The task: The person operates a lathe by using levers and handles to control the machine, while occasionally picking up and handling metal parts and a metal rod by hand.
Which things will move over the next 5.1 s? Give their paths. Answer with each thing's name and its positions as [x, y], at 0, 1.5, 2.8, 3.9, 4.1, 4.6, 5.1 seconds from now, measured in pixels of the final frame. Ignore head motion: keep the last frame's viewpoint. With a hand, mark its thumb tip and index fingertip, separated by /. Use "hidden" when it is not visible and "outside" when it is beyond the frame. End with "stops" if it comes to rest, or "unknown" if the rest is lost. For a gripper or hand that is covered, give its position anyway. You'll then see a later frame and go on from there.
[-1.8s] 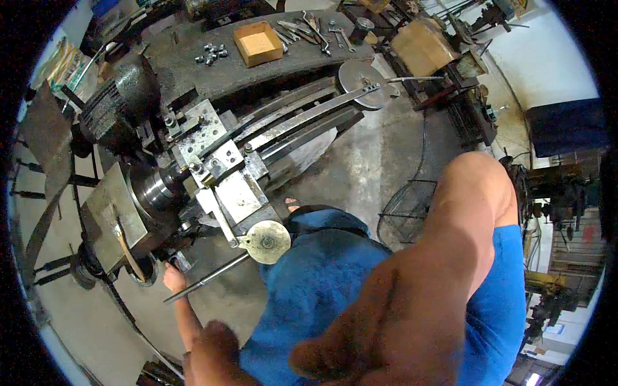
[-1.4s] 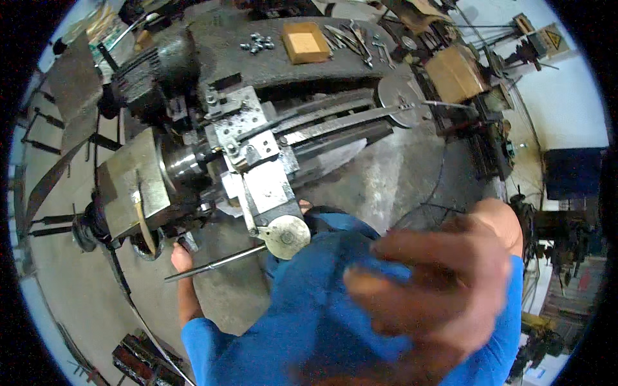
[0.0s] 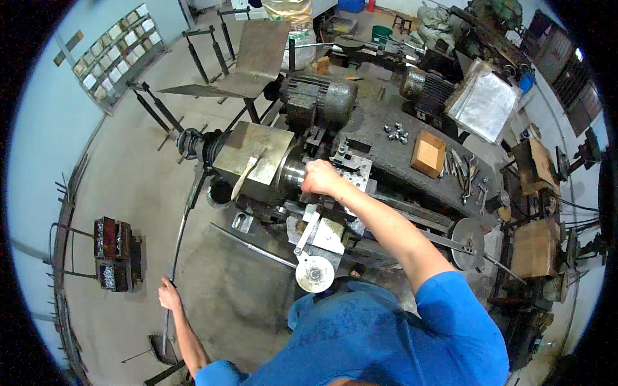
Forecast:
shiny hex metal fitting: hidden [389, 217] [408, 220] [367, 215] [362, 213] [354, 213] [361, 219]
dark metal rod tool: hidden hidden [492, 147] [418, 212] [412, 213] [407, 211] [406, 213]
long bent steel clamping lever: [178, 246] [194, 265] stops
left hand: [163, 276]/[168, 287] [383, 211]/[384, 214] [396, 215]/[405, 219] [354, 207]/[375, 215] [348, 206]/[371, 213] [344, 208]/[362, 213] [348, 208]/[362, 215]
right hand: [308, 184]/[312, 178] [475, 200]/[477, 194] [482, 167]/[485, 160] [458, 237]/[443, 218] [453, 236]/[439, 218] [448, 234]/[433, 217] [447, 234]/[432, 218]

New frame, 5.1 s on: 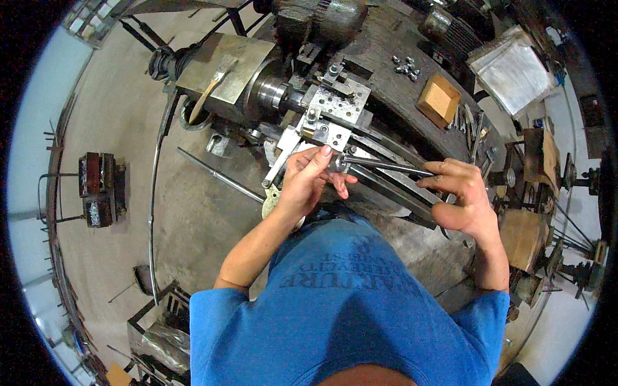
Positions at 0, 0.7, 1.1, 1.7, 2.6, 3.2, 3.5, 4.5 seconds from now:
shiny hex metal fitting: [336, 163] [339, 163] [332, 159] [335, 162] [337, 156] [329, 171] [345, 177] [296, 101]
dark metal rod tool: [396, 167] [412, 176] [414, 176] [409, 179] [476, 138] [476, 134] hidden hidden
left hand: [321, 146]/[339, 158] [328, 148]/[343, 162] [323, 144]/[336, 160] [327, 147]/[337, 164] [323, 147]/[345, 154] [319, 169]/[340, 165] [338, 171]/[345, 169] [143, 181]/[139, 170]
right hand: [442, 208]/[429, 182] [442, 215]/[434, 189] [433, 212]/[438, 197] [420, 212]/[428, 200] [476, 152]/[479, 155] [477, 149]/[481, 153] [447, 163]/[439, 145] [305, 109]/[309, 104]

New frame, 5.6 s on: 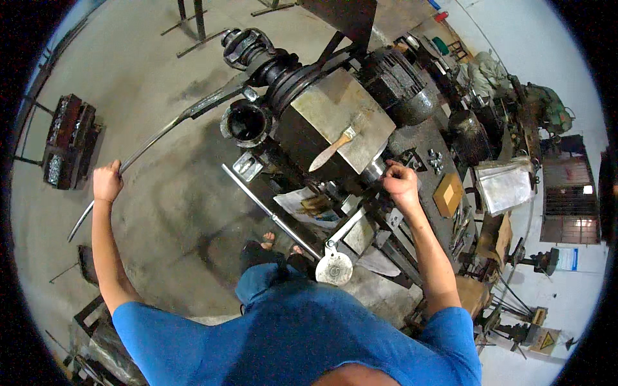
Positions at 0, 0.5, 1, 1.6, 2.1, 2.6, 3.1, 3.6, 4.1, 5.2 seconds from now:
long bent steel clamping lever: [145, 148] [133, 155] stops
left hand: [114, 172]/[115, 164] [132, 177]/[131, 171] [322, 195]/[323, 196] [323, 193]/[321, 196] [324, 193]/[322, 195] [322, 193]/[322, 195] [324, 192]/[321, 194] [325, 192]/[322, 195] [323, 194]/[321, 197] [355, 175]/[344, 172]
right hand: [386, 177]/[390, 177] [407, 200]/[409, 190] [418, 271]/[418, 263] [413, 281]/[413, 275] [411, 287]/[412, 279] [407, 291]/[407, 284] [405, 293]/[406, 285] [404, 294]/[405, 287] [397, 302]/[397, 295] [452, 290]/[452, 287]

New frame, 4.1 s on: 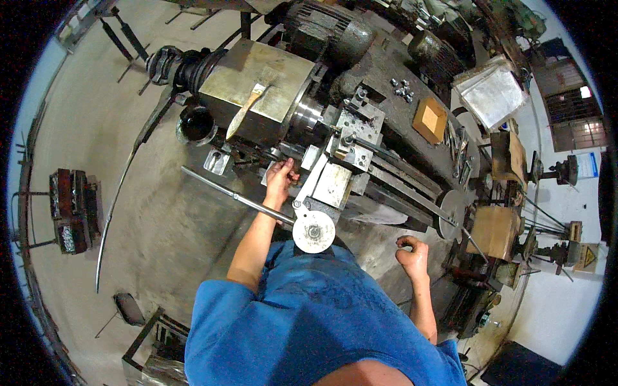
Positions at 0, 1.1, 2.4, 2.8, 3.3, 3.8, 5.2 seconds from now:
steel feed lever with large gray disc: [475, 245] [489, 236] [476, 242] [471, 251] [455, 263] [450, 268] [438, 274]
lathe tool slide with perforated steel plate: [355, 133] [355, 133] [341, 134] [329, 137] [332, 143] [336, 141] [323, 117]
left hand: [290, 161]/[291, 165] [282, 127]/[275, 128] [357, 90]/[347, 81] [203, 224]/[201, 226] [182, 176]/[193, 177] [203, 168]/[203, 161] [201, 166]/[201, 165]
right hand: [403, 251]/[402, 243] [471, 225]/[470, 222] [464, 253]/[471, 241] [461, 253]/[468, 245] [451, 271]/[456, 270] [442, 277]/[449, 276] [430, 303]/[432, 303]

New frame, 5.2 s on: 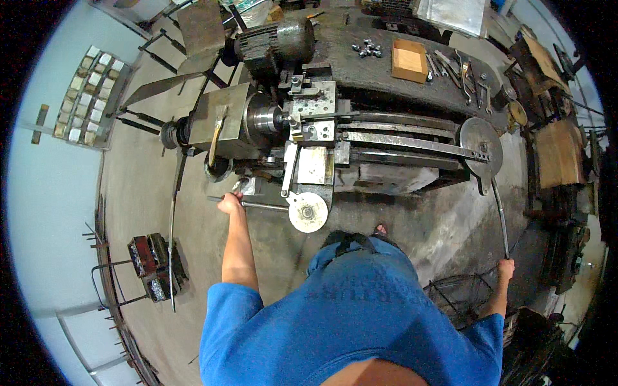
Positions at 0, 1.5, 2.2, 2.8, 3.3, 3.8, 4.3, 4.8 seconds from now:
steel feed lever with large gray disc: [502, 224] [499, 226] [497, 226] [496, 226] [507, 197] [512, 191] [502, 214] [496, 221]
right hand: [504, 262]/[508, 261] [498, 265]/[503, 266] [494, 266]/[499, 266] [492, 271]/[494, 273] [510, 218]/[516, 215] [525, 223]/[530, 223] [502, 258]/[505, 262] [493, 265]/[496, 270]

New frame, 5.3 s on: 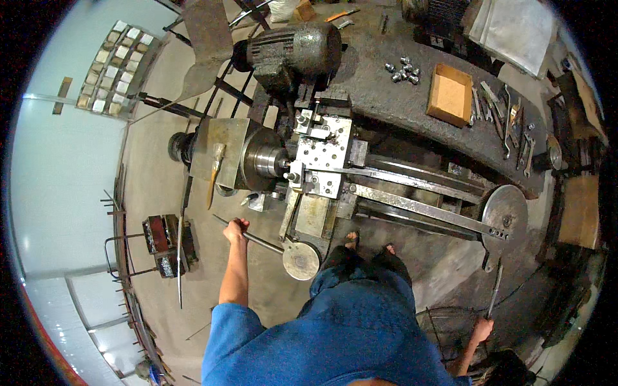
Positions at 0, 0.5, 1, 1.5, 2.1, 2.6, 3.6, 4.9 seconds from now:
shiny hex metal fitting: [286, 163] [286, 163] [286, 163] [286, 163] [286, 163] [286, 163] hidden [396, 186]
long bent steel clamping lever: [180, 236] [180, 236] [180, 236] [180, 236] [180, 236] [180, 236] [199, 230] [211, 286]
steel feed lever with large gray disc: [494, 292] [545, 247] [544, 259] stops
left hand: [236, 219]/[239, 219] [234, 222]/[237, 222] [218, 223]/[228, 221] [252, 201]/[244, 198] [254, 203]/[249, 198] [207, 219]/[207, 217] [205, 263]/[202, 266] [402, 168]/[428, 181]
right hand: [485, 315]/[487, 321] [550, 246]/[558, 243] [460, 315]/[463, 315] [432, 306]/[435, 300] [245, 337]/[219, 312] [251, 227]/[231, 197] [278, 172]/[281, 164] [510, 152]/[516, 148]

